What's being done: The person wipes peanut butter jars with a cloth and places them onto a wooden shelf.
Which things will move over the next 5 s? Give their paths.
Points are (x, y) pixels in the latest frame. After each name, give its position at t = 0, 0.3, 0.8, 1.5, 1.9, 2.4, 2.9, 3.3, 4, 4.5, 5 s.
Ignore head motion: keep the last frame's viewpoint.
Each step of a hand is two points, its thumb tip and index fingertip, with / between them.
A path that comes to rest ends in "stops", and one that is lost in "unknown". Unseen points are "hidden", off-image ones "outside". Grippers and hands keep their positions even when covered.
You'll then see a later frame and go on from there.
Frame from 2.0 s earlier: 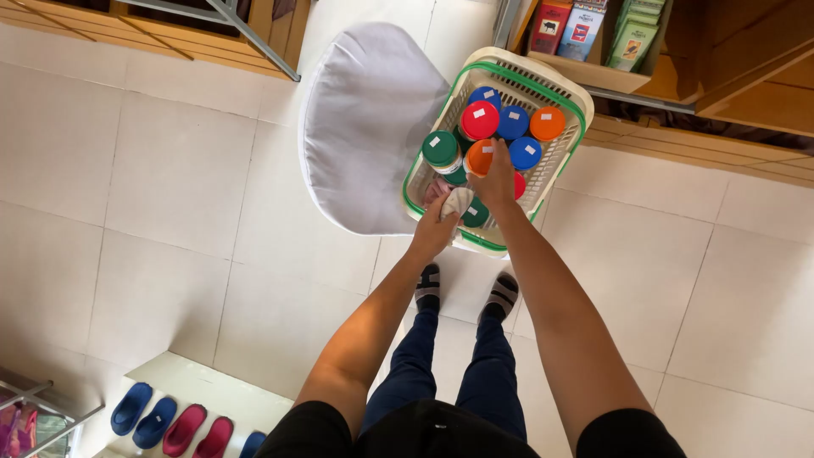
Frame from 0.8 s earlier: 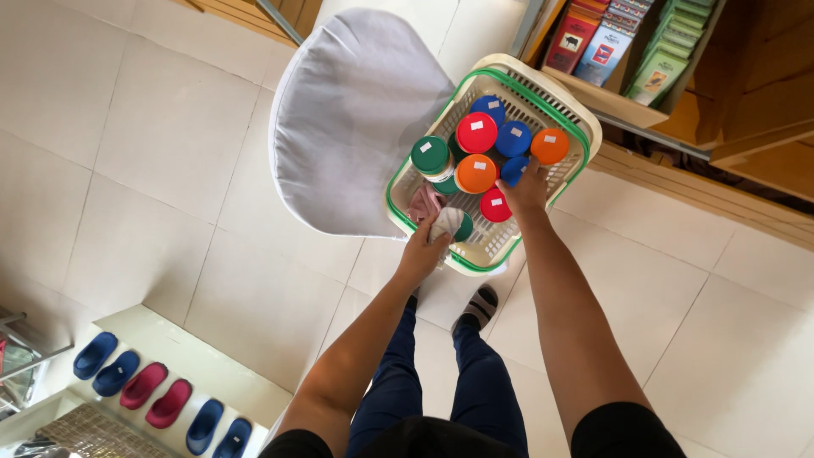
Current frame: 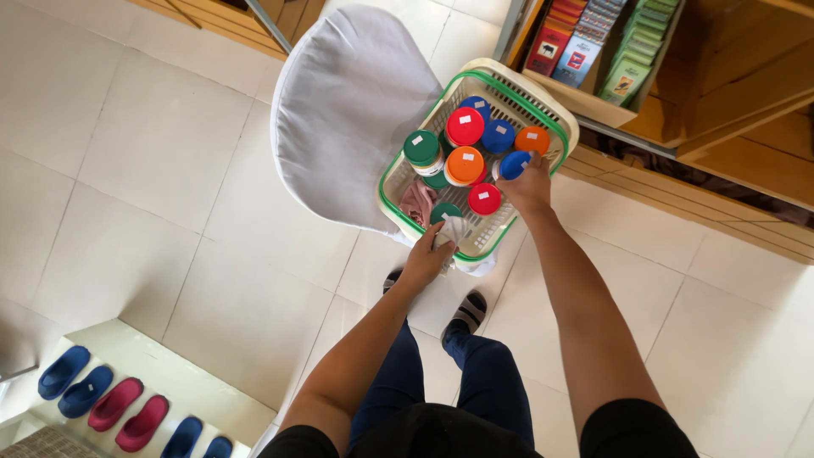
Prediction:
white cloth: (452, 233) (454, 217) (490, 313) outside outside outside outside hidden hidden hidden outside
blue-lidded peanut butter jar: (510, 167) (522, 235) (527, 428) outside outside outside outside hidden hidden hidden hidden
left hand: (450, 245)/(443, 224) (456, 226)/(455, 210) (507, 280)/(523, 297) outside outside outside unknown
right hand: (498, 182)/(530, 153) (510, 243)/(549, 202) (475, 385)/(626, 332) (627, 448)/(741, 433) outside outside outside outside unknown

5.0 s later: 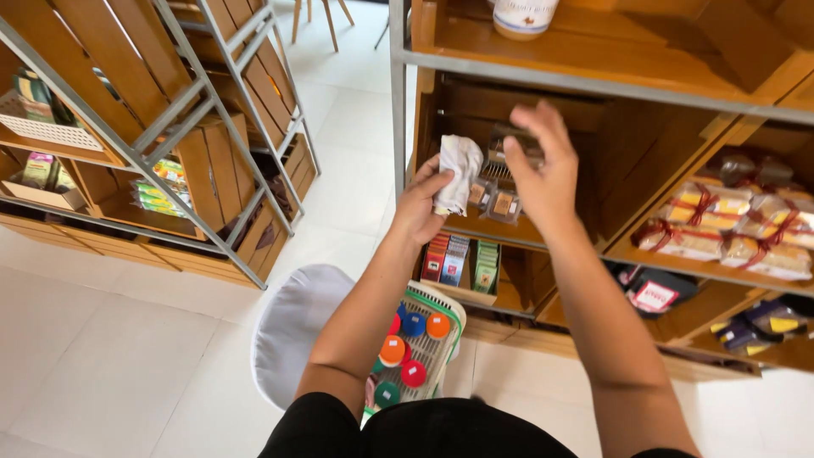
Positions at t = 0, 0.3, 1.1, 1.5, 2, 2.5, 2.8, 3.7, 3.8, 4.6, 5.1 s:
white cloth: (458, 172) (460, 224) (423, 340) (400, 346) (392, 330) (381, 329) (378, 328) (410, 345) (417, 347) (466, 356) (629, 363)
blue-lidded peanut butter jar: (413, 326) (413, 326) (413, 326) (413, 326) (413, 326) (402, 317) (406, 309) (446, 328) (449, 333) (484, 355) (594, 364)
left hand: (448, 174)/(448, 153) (455, 224)/(455, 209) (423, 341)/(414, 324) (398, 348)/(392, 336) (389, 330)/(384, 320) (379, 331)/(377, 317) (377, 330)/(373, 315) (399, 330)/(410, 325) (407, 337)/(417, 327) (445, 365)/(469, 354) (595, 362)/(634, 360)
right hand: (507, 139)/(511, 108) (486, 226)/(488, 215) (451, 342)/(452, 333) (428, 360)/(433, 347) (412, 334)/(421, 317) (407, 324)/(408, 308) (397, 317)/(420, 298) (433, 332)/(477, 314) (434, 337)/(486, 322) (455, 364)/(497, 317) (564, 374)/(594, 313)

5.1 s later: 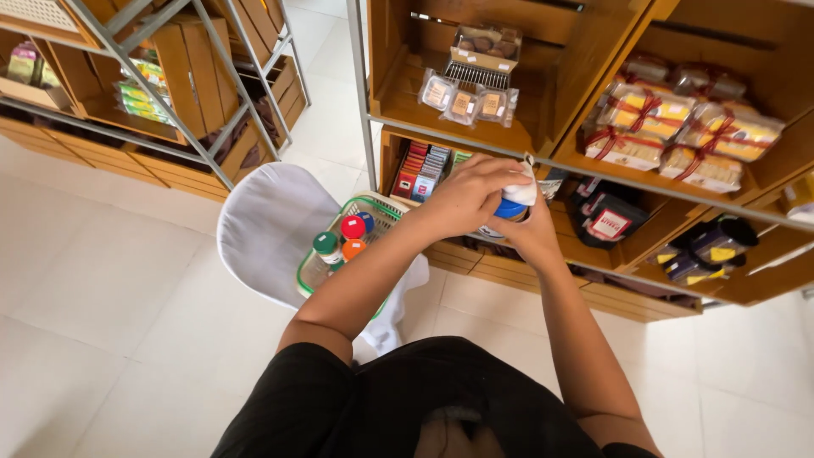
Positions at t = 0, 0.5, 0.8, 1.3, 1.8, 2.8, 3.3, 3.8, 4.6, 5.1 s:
white cloth: (521, 188) (527, 160) (543, 173) (474, 170) (425, 88) (393, 106) (410, 108) (431, 84) outside outside
blue-lidded peanut butter jar: (505, 212) (542, 195) (551, 167) (503, 134) (472, 121) (427, 121) (442, 129) (474, 93) outside outside
left hand: (493, 190)/(525, 184) (517, 168)/(537, 141) (521, 188)/(547, 172) (466, 134)/(471, 133) (426, 101)/(424, 76) (396, 113)/(400, 95) (408, 101)/(419, 95) (439, 87)/(435, 66) outside outside
right hand: (476, 218)/(514, 171) (537, 197)/(555, 168) (570, 162)/(551, 155) (500, 139)/(532, 111) (473, 131)/(489, 112) (406, 122)/(438, 115) (423, 144)/(467, 120) (453, 116)/(498, 85) outside outside

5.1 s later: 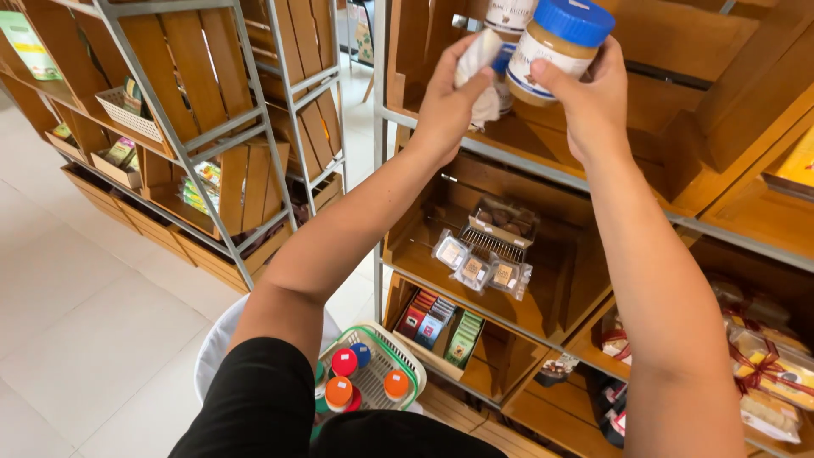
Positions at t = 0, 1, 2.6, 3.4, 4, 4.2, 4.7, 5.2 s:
white cloth: (481, 76) (469, 68) (385, 170) (352, 332) (311, 380) (302, 392) (305, 402) (305, 406)
blue-lidded peanut butter jar: (556, 51) (513, 19) hidden hidden hidden hidden hidden hidden
orange-lidded peanut butter jar: (338, 394) (338, 394) (338, 394) (338, 394) (338, 394) (338, 394) (338, 394) (350, 377)
left hand: (488, 77)/(480, 38) (470, 89)/(468, 49) (382, 171)/(382, 145) (349, 321)/(354, 307) (312, 380)/(313, 364) (305, 386)/(305, 373) (308, 393)/(307, 390) (307, 398)/(307, 394)
right hand: (541, 70)/(578, 29) (508, 34)/outside unknown

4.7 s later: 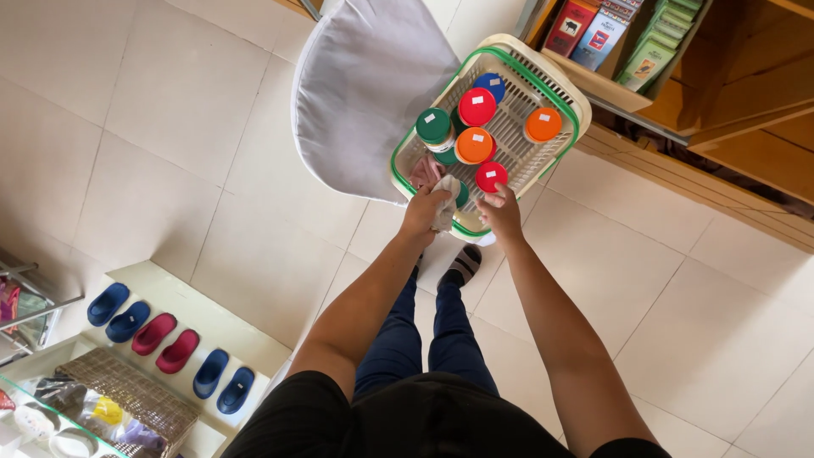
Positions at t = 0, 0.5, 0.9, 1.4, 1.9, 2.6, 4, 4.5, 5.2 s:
white cloth: (445, 200) (445, 201) (449, 201) (450, 199) (441, 193) (412, 184) (784, 408) outside outside
orange-lidded peanut butter jar: (474, 146) (484, 149) (489, 151) (522, 151) (500, 146) stops
green-lidded peanut butter jar: (435, 130) (435, 130) (435, 130) (435, 130) (435, 130) (452, 128) (690, 344) outside outside
left hand: (449, 191)/(443, 183) (447, 194)/(441, 185) (451, 194)/(445, 185) (453, 193)/(449, 182) (444, 187)/(437, 176) (412, 174)/(407, 165) (720, 382)/outside outside outside
right hand: (476, 199)/(500, 183) (467, 159)/(502, 130) (472, 161)/(502, 131) (498, 157)/(540, 135) (462, 161)/(486, 132) (437, 144)/(477, 103) (588, 295)/(726, 262) outside outside

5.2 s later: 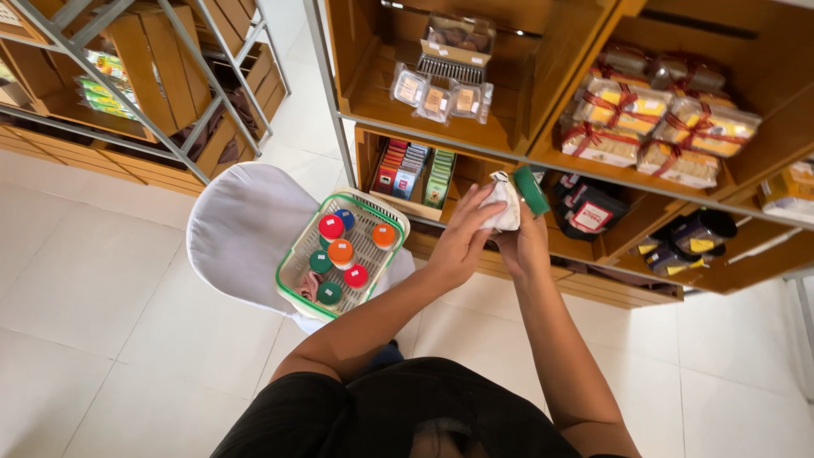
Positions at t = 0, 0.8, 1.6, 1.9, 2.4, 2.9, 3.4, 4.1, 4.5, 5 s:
white cloth: (502, 204) (456, 76) outside outside outside outside outside (396, 159) (365, 220) (333, 252)
green-lidded peanut butter jar: (521, 196) (497, 120) outside outside outside outside outside hidden hidden hidden
left hand: (486, 220)/(502, 200) (443, 97)/(453, 76) outside outside outside outside outside (390, 155)/(387, 143) (361, 214)/(353, 205) (330, 242)/(326, 236)
right hand: (514, 196)/(517, 192) (468, 139)/(515, 103) outside outside outside outside outside (434, 181)/(432, 162) (409, 228)/(408, 216) (377, 274)/(379, 267)

